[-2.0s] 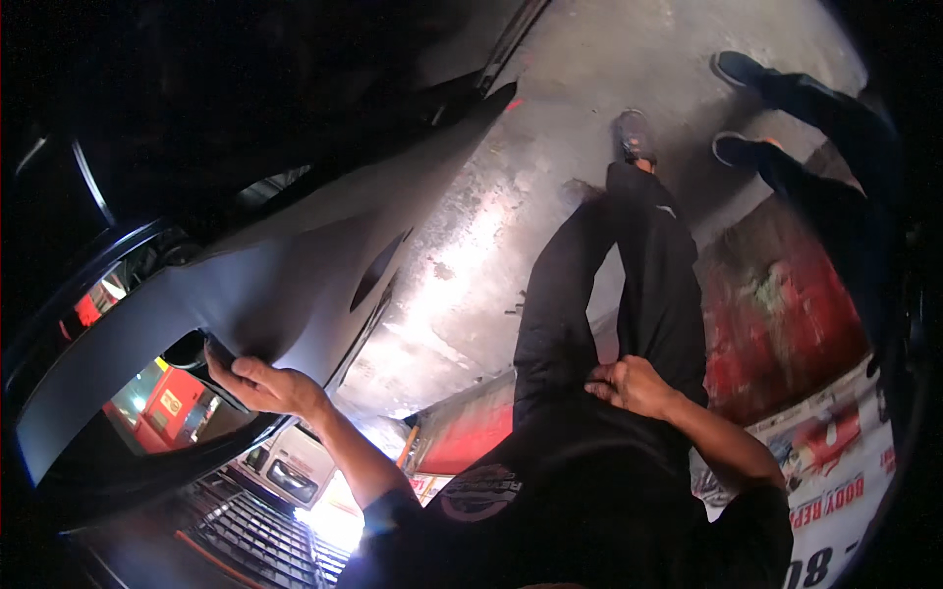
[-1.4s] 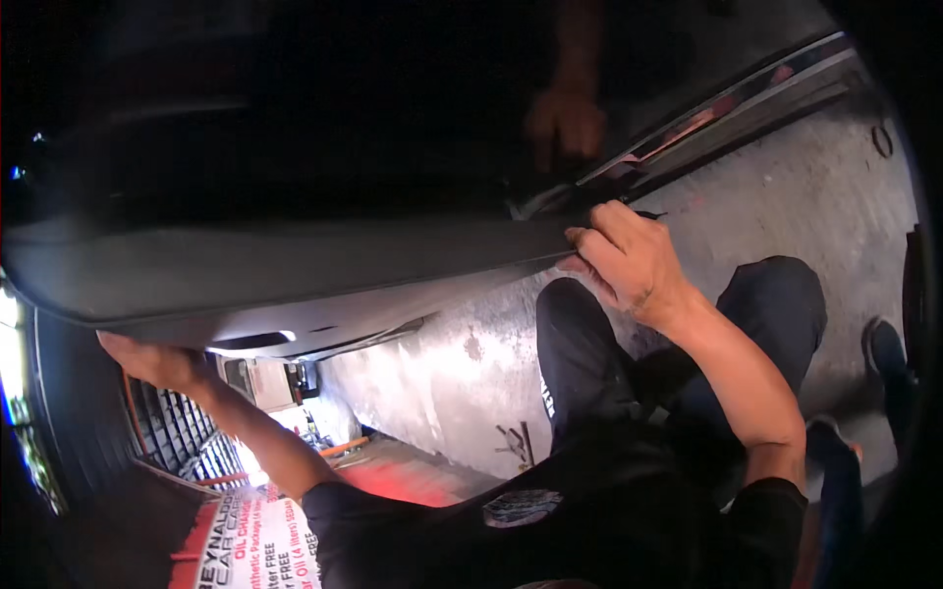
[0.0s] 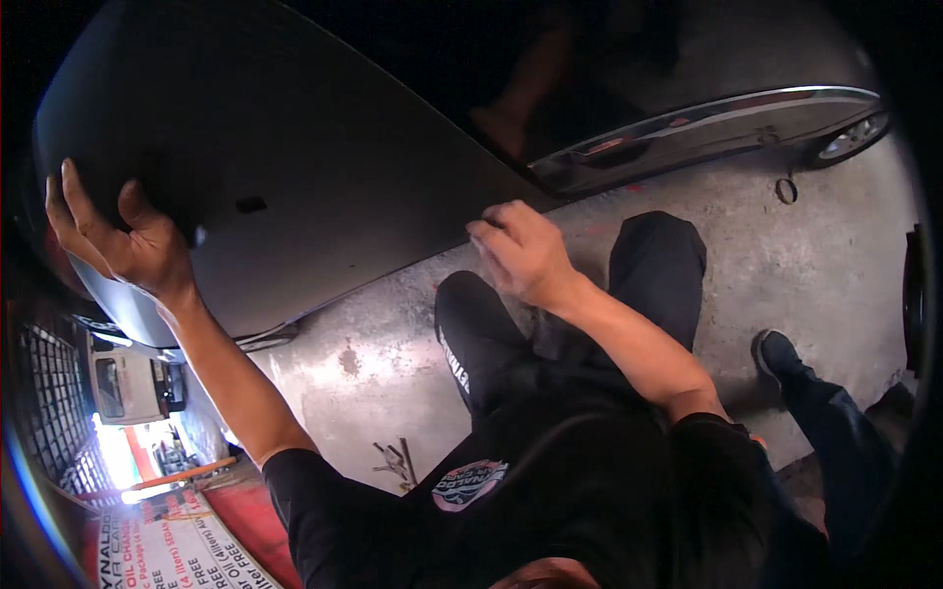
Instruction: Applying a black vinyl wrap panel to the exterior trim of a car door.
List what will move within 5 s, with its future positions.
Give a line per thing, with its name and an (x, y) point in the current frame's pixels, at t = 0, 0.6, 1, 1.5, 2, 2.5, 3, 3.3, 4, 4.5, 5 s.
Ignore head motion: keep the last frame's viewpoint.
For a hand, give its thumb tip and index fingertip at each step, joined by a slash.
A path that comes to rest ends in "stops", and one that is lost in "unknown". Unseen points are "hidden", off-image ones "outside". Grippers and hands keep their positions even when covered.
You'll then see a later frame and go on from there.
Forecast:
matte black car door: (243, 199) (237, 173) (250, 162) (260, 197) (240, 139) (192, 119) (228, 174) (235, 204) (248, 189) (287, 219) (287, 219)
left hand: (131, 177)/(78, 158) (140, 165)/(82, 149) (160, 150)/(93, 142) (158, 141)/(97, 135) (166, 143)/(108, 133) (160, 149)/(103, 139) (215, 138)/(124, 143) (179, 250)/(145, 266) (178, 292)/(166, 307) (425, 371)/(421, 353) (309, 472)/(339, 466)
right hand: (483, 241)/(476, 226) (392, 220)/(351, 201) (418, 196)/(369, 197) (417, 277)/(375, 271) (345, 157)/(272, 153) (288, 134)/(217, 120) unknown

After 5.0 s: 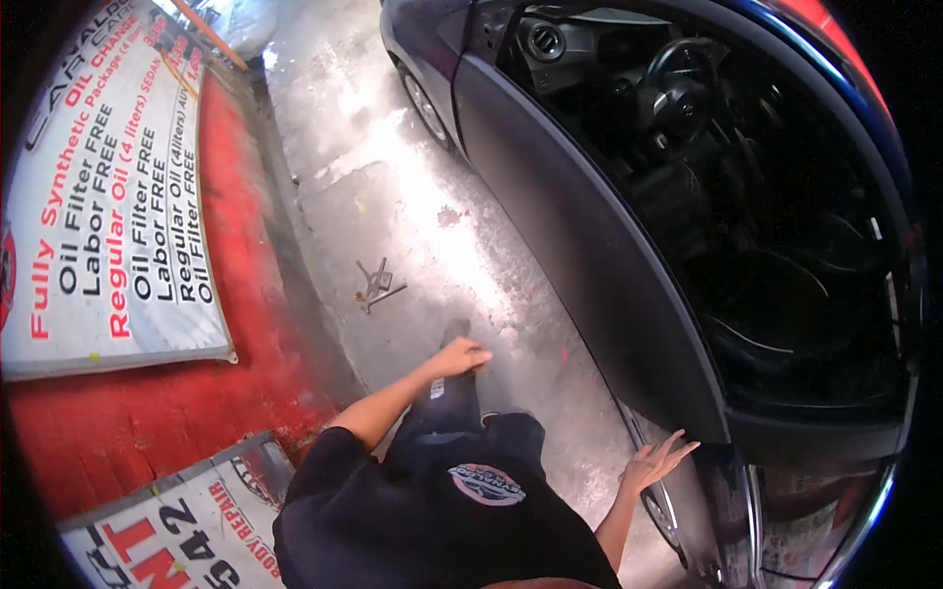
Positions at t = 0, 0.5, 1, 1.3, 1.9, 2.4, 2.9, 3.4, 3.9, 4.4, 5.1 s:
left hand: (490, 357)/(485, 356) (247, 157)/(270, 197) (112, 172)/(125, 194) (130, 184)/(162, 194) (523, 268)/(539, 256) (273, 222)/(290, 199) (367, 287)/(390, 273) (377, 271)/(376, 267) (401, 214)/(406, 192) (416, 235)/(420, 225) (397, 262)/(400, 237)
right hand: (658, 448)/(686, 430) (658, 386)/(689, 377) (657, 365)/(688, 361) (651, 360)/(682, 360) (641, 357)/(676, 351) (571, 381)/(589, 374) (508, 408)/(521, 405) (505, 384)/(517, 380) (459, 410)/(470, 406) (439, 422)/(446, 421) (432, 444)/(436, 441)

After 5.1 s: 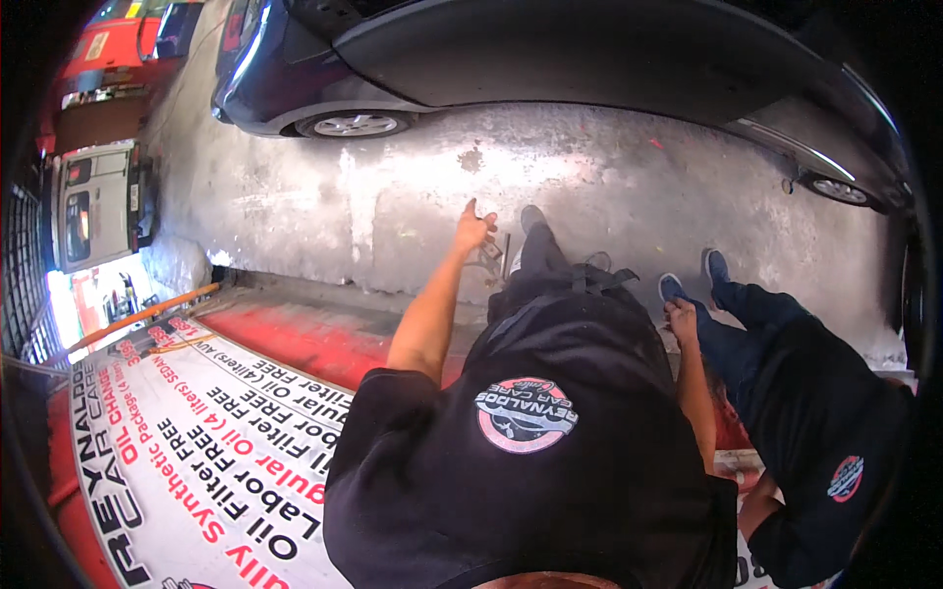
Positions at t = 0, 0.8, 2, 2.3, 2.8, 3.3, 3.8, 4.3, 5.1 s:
left hand: (492, 214)/(469, 199) (524, 269)/(521, 271) (511, 274)/(508, 264) (516, 280)/(513, 271) (516, 279)/(514, 273) (514, 308)/(512, 314) (514, 281)/(519, 283) (512, 267)/(509, 265) (508, 274)/(505, 271)
right hand: (668, 305)/(666, 301) (677, 305)/(675, 300) (662, 309)/(659, 302) (668, 296)/(665, 294) (668, 302)/(666, 298) (659, 320)/(659, 316) (659, 327)/(660, 322) (691, 298)/(688, 295) (669, 289)/(666, 284)

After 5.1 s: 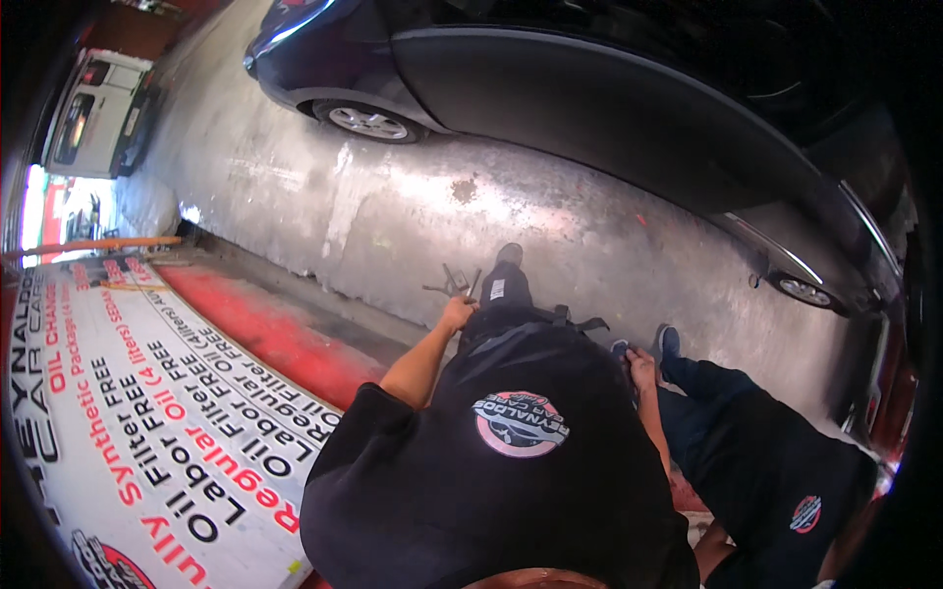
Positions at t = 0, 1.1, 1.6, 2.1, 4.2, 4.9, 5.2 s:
matte black car door: (619, 96) (619, 96) (619, 96) (619, 96) (619, 96) (641, 123) (646, 110)
left hand: (478, 304)/(475, 301) (582, 181)/(588, 175) (375, 119)/(502, 47) (327, 80)/(432, 26) outside unknown
right hand: (628, 350)/(625, 345) (601, 349)/(601, 343) (604, 347)/(604, 345) (606, 337)/(608, 336) (615, 333)/(613, 329) (759, 196)/(755, 198) (757, 192)/(752, 202)

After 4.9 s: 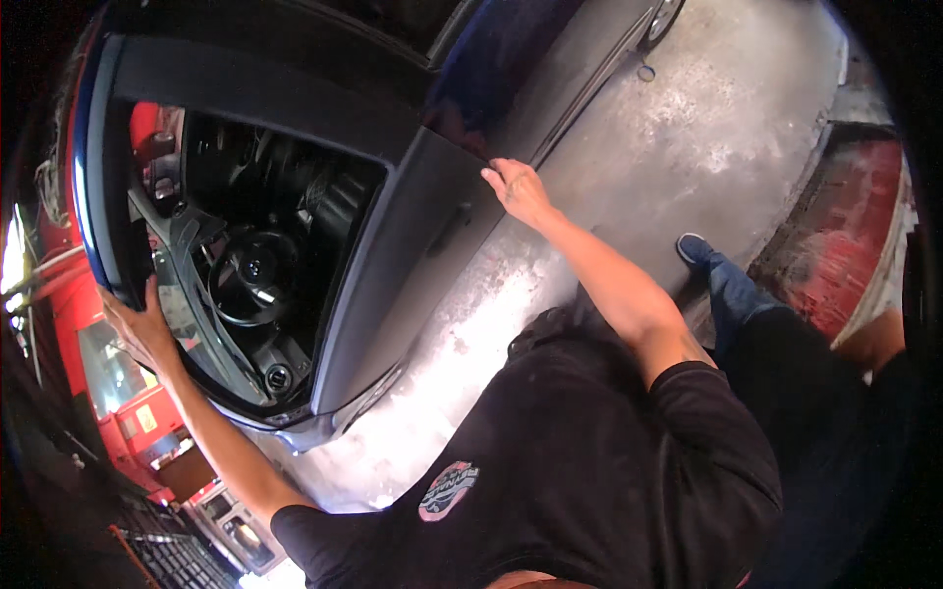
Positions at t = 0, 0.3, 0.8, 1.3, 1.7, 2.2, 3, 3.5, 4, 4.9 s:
matte black car door: (405, 272) (390, 281) (389, 295) (379, 299) (368, 285) (351, 288) (363, 301) (376, 318) (377, 314) (391, 298)
left hand: (148, 274)/(96, 284) (146, 279)/(97, 293) (144, 301)/(98, 305) (141, 295)/(95, 300) (140, 284)/(92, 293) (136, 288)/(89, 293) (138, 304)/(92, 297) (140, 315)/(97, 312) (138, 316)/(97, 312) (144, 301)/(92, 286)
right hand: (488, 171)/(495, 163) (482, 175)/(497, 178) (482, 205)/(490, 174) (478, 210)/(487, 172) (475, 215)/(482, 168) (471, 194)/(477, 170) (474, 192)/(488, 181) (491, 210)/(505, 201) (489, 206)/(505, 199) (482, 186)/(495, 181)

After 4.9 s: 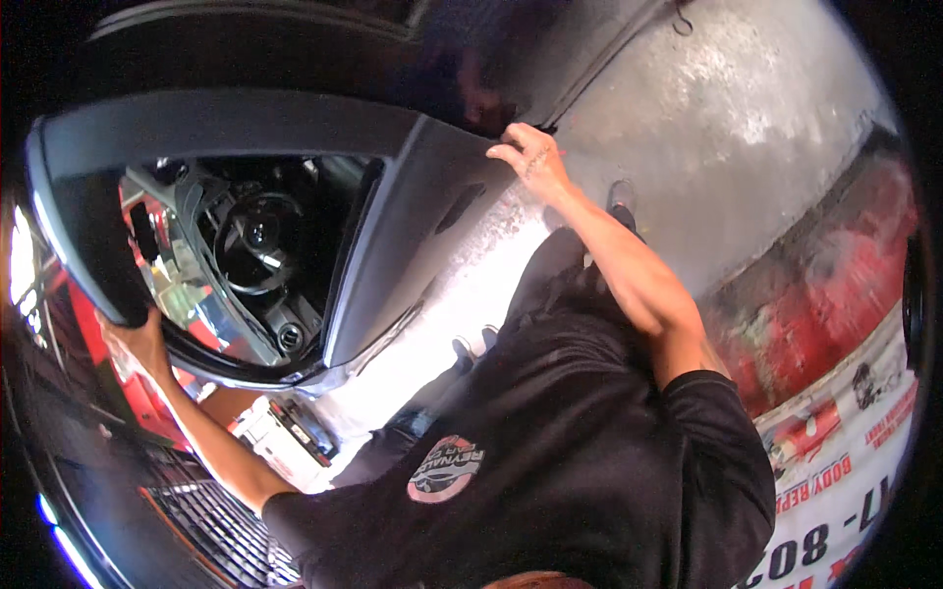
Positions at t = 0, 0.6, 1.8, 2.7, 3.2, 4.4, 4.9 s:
matte black car door: (401, 250) (350, 302) (378, 307) (391, 287) (397, 305) (440, 369) (425, 385)
left hand: (147, 304)/(95, 306) (149, 293)/(104, 301) (136, 278)/(97, 300) (485, 94)/(388, 153) (500, 129)/(398, 173) (618, 434)/(615, 446) (605, 378)/(592, 403)
right hand: (493, 152)/(508, 145) (509, 112)/(522, 102) (401, 30)/(419, 21) (395, 103)/(395, 99) (390, 97)/(323, 80) (590, 386)/(531, 415) (639, 436)/(535, 493)

